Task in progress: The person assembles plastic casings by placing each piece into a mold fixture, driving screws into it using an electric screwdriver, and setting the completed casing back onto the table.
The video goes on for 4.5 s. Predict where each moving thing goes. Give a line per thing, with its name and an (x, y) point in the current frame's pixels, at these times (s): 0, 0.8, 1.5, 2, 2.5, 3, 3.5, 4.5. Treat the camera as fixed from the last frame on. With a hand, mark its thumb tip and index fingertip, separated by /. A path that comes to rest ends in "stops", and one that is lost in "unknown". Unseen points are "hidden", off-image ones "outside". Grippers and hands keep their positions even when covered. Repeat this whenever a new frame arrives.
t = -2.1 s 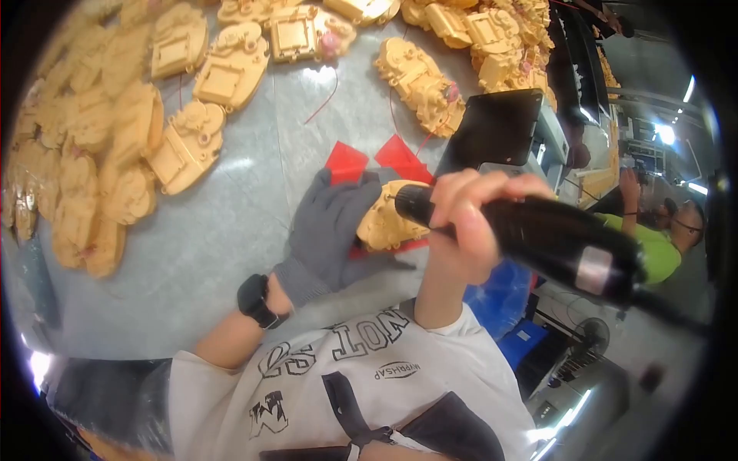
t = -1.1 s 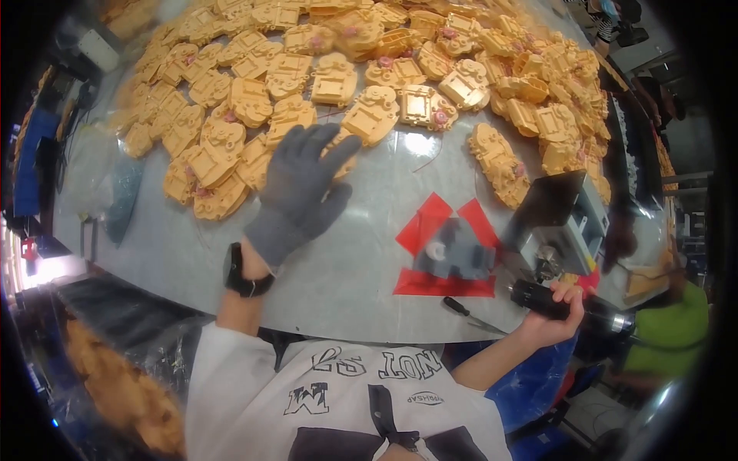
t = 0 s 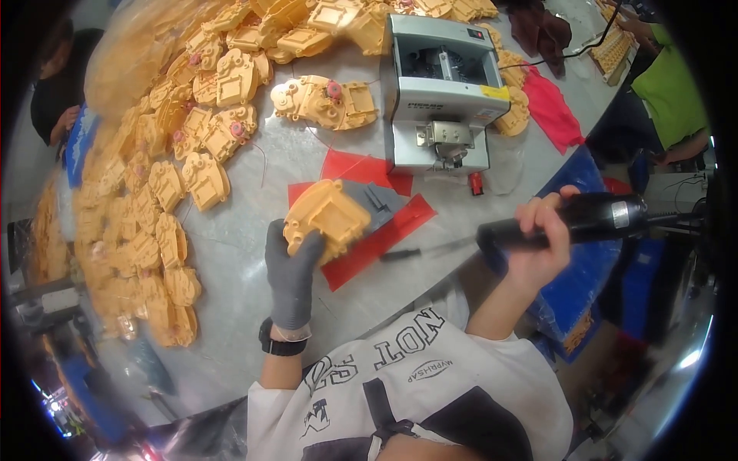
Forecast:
black electric screwdriver: (563, 221) (583, 170) (493, 221) (417, 190) (398, 204) (572, 145) (415, 275) (350, 254)
yellow plastic casing: (327, 219) (354, 211) (336, 218) (335, 218) (335, 215) (342, 215) (334, 217) (330, 219)
left hand: (313, 232)/(304, 221) (340, 216)/(329, 175) (351, 247)/(322, 206) (359, 254)/(328, 207) (354, 255)/(332, 212) (348, 257)/(330, 214) (349, 256)/(326, 215) (355, 254)/(330, 216)
right hand: (551, 214)/(566, 185) (554, 141)/(579, 105) (450, 222)/(483, 153) (377, 195)/(406, 134) (360, 216)/(396, 157) (548, 116)/(574, 74) (392, 289)/(426, 228) (316, 266)/(334, 213)

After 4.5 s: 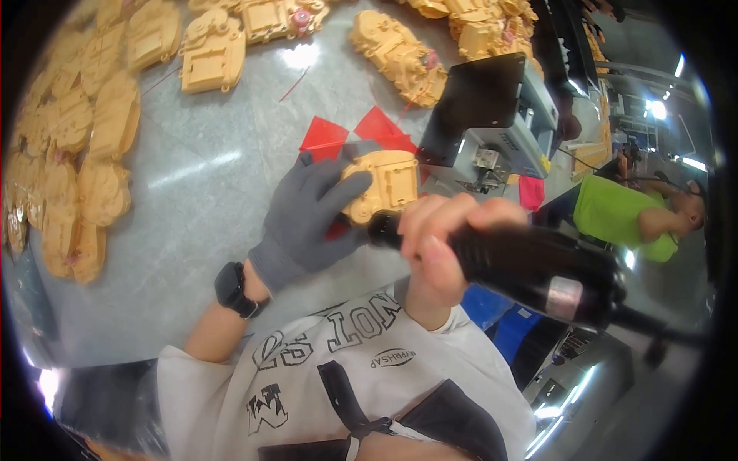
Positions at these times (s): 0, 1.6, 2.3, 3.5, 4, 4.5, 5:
black electric screwdriver: (502, 259) (571, 204) (537, 182) (514, 158) (528, 265) (524, 250) (525, 272)
yellow plastic casing: (381, 187) (379, 186) (376, 189) (373, 191) (377, 182) outside hidden
left hand: (358, 228)/(367, 179) (355, 223)/(357, 166) (356, 227)/(354, 162) (353, 232)/(351, 162) (373, 190)/(345, 138) unknown
right hand: (424, 252)/(482, 209) (558, 189)/(582, 174) (482, 160)/(536, 103) (420, 138)/(485, 90) (530, 257)/(551, 232) (514, 239)/(535, 214) (514, 260)/(534, 242)

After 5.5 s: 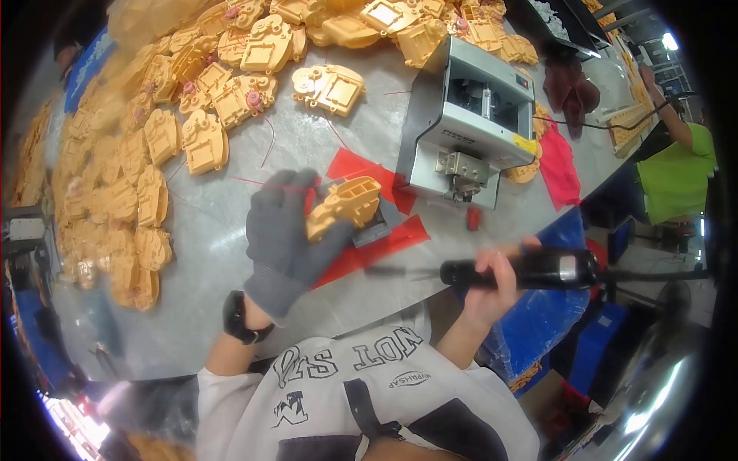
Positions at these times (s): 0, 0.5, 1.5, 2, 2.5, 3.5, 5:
black electric screwdriver: (521, 271) (521, 272) (517, 269) (522, 274) (532, 268) (479, 262) (487, 253)
yellow plastic casing: (344, 207) (340, 207) (345, 219) (339, 221) (351, 220) stops
left hand: (341, 220)/(324, 194) (338, 215)/(309, 176) (336, 215)/(287, 167) (287, 232)/(194, 212) (364, 247)/(345, 179) (344, 255)/(318, 203) (345, 258)/(323, 207)
right hand: (501, 260)/(526, 234) (502, 259)/(528, 234) (496, 257)/(521, 233) (501, 263)/(527, 239) (518, 255)/(544, 228) (434, 254)/(496, 195) (456, 254)/(503, 209)

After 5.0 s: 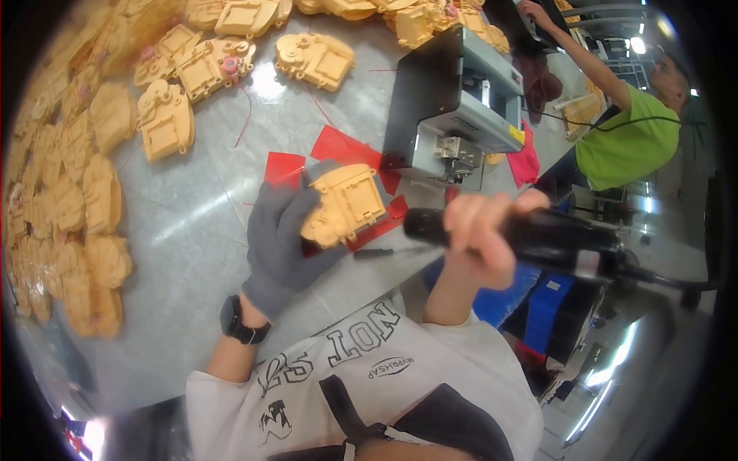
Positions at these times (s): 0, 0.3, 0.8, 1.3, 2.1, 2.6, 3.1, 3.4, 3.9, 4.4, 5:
black electric screwdriver: (517, 237) (558, 176) (472, 311) (431, 285) (574, 233) (545, 246) (475, 170) (454, 156) (436, 147) (448, 165) (537, 261)
yellow plastic casing: (343, 205) (340, 204) (341, 204) (342, 205) (342, 204) (342, 203) (342, 208) (341, 209) (342, 208) (340, 207) (341, 242)
left hand: (333, 244)/(315, 191) (332, 239)/(314, 194) (335, 242)/(317, 191) (338, 246)/(319, 190) (335, 244)/(316, 191) (334, 241)/(307, 182) (335, 240)/(303, 186) (337, 241)/(301, 186) (340, 245)/(298, 184) (340, 243)/(302, 186) (320, 252)/(301, 228)
right hand: (488, 238)/(528, 199) (536, 154)/(562, 138) (406, 307)/(475, 266) (357, 282)/(411, 241) (565, 214)/(595, 184) (518, 228)/(560, 172) (403, 169)/(433, 80) (374, 154)/(409, 75) (339, 157)/(376, 104) (350, 165)/(387, 116) (548, 254)/(565, 224)

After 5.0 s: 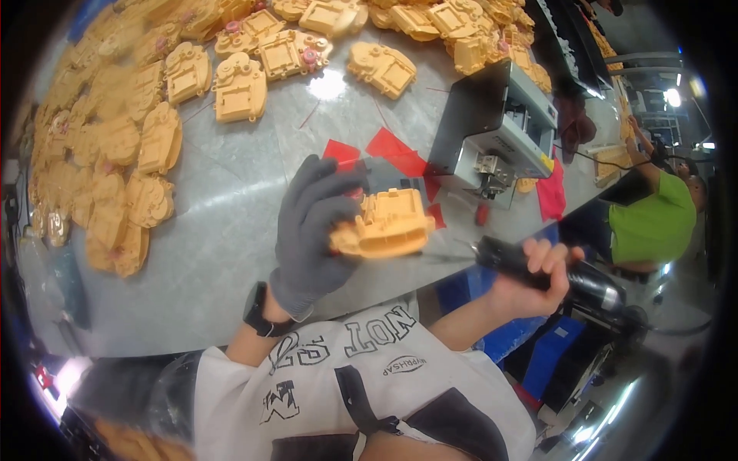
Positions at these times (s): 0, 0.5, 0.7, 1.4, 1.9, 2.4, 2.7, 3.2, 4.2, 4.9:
black electric screwdriver: (551, 274) (530, 255) (521, 248) (526, 259) (524, 258) (527, 261) (536, 267) (579, 201) (525, 211) (544, 247)
yellow plastic casing: (384, 225) outside hidden hidden hidden hidden hidden hidden hidden hidden
yellow plastic casing: (150, 199) (150, 199) (150, 199) (367, 212) (369, 209) (367, 195) (403, 195) (389, 195) stops
left hand: (363, 230)/(355, 201) (141, 454)/outside (123, 352)/(94, 320) (339, 238)/(355, 216) (384, 230)/(401, 181) (426, 204)/(447, 159) (421, 218)/(416, 148) (375, 214)/(367, 170) (365, 205)/(371, 174) (365, 210)/(375, 179)
right hand: (562, 268)/(579, 243) (534, 243)/(546, 217) (523, 236)/(535, 210) (521, 253)/(534, 229) (518, 253)/(533, 231) (521, 254)/(536, 231) (532, 255)/(551, 231) (555, 173)/(579, 162) (471, 202)/(512, 165) (516, 235)/(558, 202)

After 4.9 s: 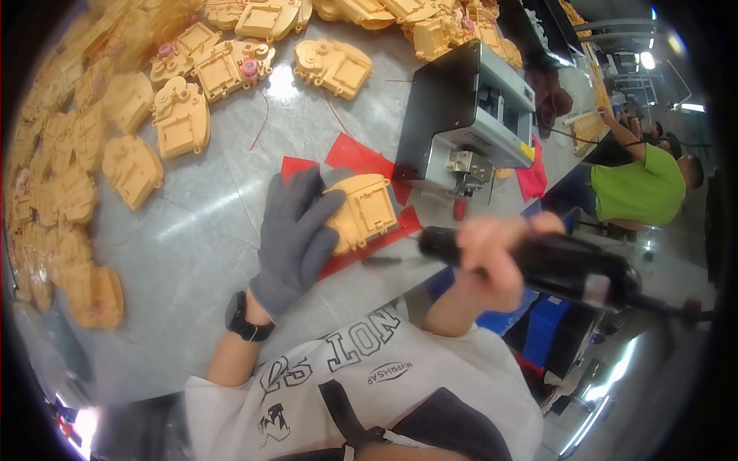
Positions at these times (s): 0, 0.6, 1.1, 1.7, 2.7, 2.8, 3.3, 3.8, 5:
black electric screwdriver: (533, 263) (529, 283) (460, 290) (437, 298) (453, 281) (541, 260) (554, 253) (489, 187) (447, 160)
yellow plastic casing: (360, 213) (362, 214) (355, 214) (350, 213) (346, 212) (360, 213) (361, 213) (348, 218) (345, 215)
left hand: (331, 231)/(337, 197) (326, 225)/(333, 191) (332, 226)/(337, 188) (332, 225)/(337, 189) (324, 226)/(327, 189) (327, 228)/(331, 193) (325, 224)/(330, 187) (328, 224)/(310, 176) (331, 225)/(313, 178)
right hand: (501, 251)/(548, 209) (505, 276)/(554, 231) (396, 288)/(447, 222) (397, 299)/(468, 251) (391, 282)/(439, 222) (525, 255)/(569, 212) (538, 246)/(576, 200) (397, 171)/(438, 92) (366, 157)/(415, 100)

